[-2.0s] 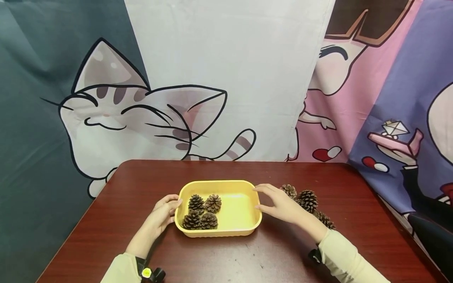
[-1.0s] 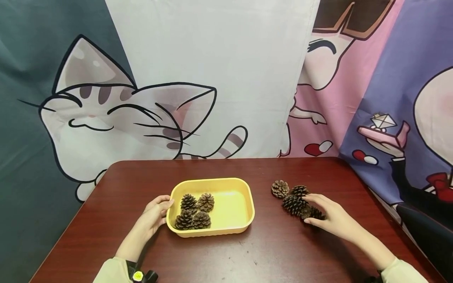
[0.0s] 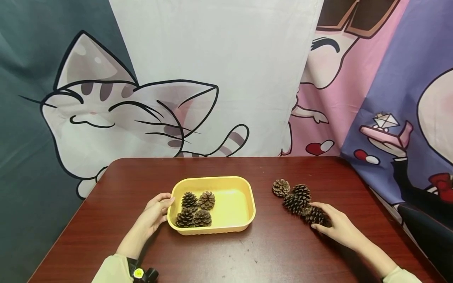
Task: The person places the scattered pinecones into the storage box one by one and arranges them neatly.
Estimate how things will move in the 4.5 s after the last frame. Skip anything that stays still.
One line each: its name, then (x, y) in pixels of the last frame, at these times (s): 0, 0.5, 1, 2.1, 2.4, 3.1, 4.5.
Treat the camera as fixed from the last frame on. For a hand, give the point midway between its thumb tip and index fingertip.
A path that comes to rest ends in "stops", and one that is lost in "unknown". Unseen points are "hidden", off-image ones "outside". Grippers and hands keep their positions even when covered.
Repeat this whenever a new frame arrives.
large brown pinecone: (314, 215) (314, 215) (316, 215) (257, 203) (239, 206) (228, 214) (224, 213)
right hand: (312, 216) (312, 215) (314, 216) (253, 205) (233, 208) (222, 217) (219, 214)

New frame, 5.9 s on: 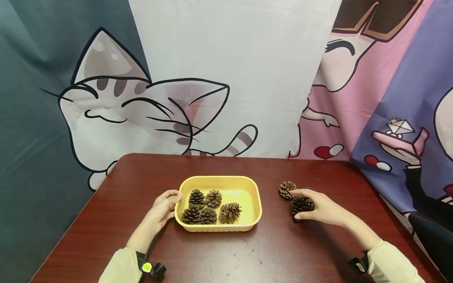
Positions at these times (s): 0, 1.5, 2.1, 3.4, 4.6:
small dark pinecone: (301, 208) (300, 210) (299, 209) (267, 187) (233, 193)
right hand: (293, 205) (298, 212) (298, 210) (265, 187) (229, 194)

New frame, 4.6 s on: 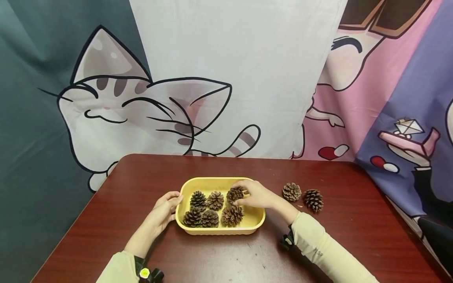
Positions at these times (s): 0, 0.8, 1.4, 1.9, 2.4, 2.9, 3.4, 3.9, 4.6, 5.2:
right hand: (231, 196) (226, 199) (228, 196) (244, 195) (275, 189) (296, 190) (294, 190) (291, 190) stops

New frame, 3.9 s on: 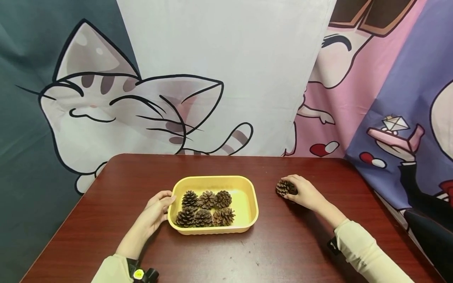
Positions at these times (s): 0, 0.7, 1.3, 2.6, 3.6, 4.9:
round light brown pinecone: (285, 188) (284, 188) (284, 187) (254, 191) (241, 213) (242, 216)
right hand: (284, 188) (283, 189) (282, 187) (253, 193) (238, 216) (247, 202)

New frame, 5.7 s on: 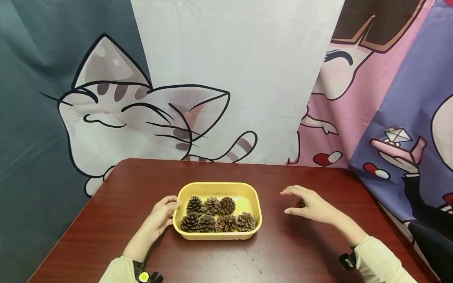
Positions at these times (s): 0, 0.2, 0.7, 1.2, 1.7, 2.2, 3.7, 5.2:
dark pinecone with pale tips: (306, 204) (306, 204) (306, 204) (308, 205) (308, 205) (308, 204) (278, 200) (243, 200)
right hand: (283, 204) (291, 203) (302, 200) (307, 203) (306, 203) (306, 203) (275, 201) (240, 201)

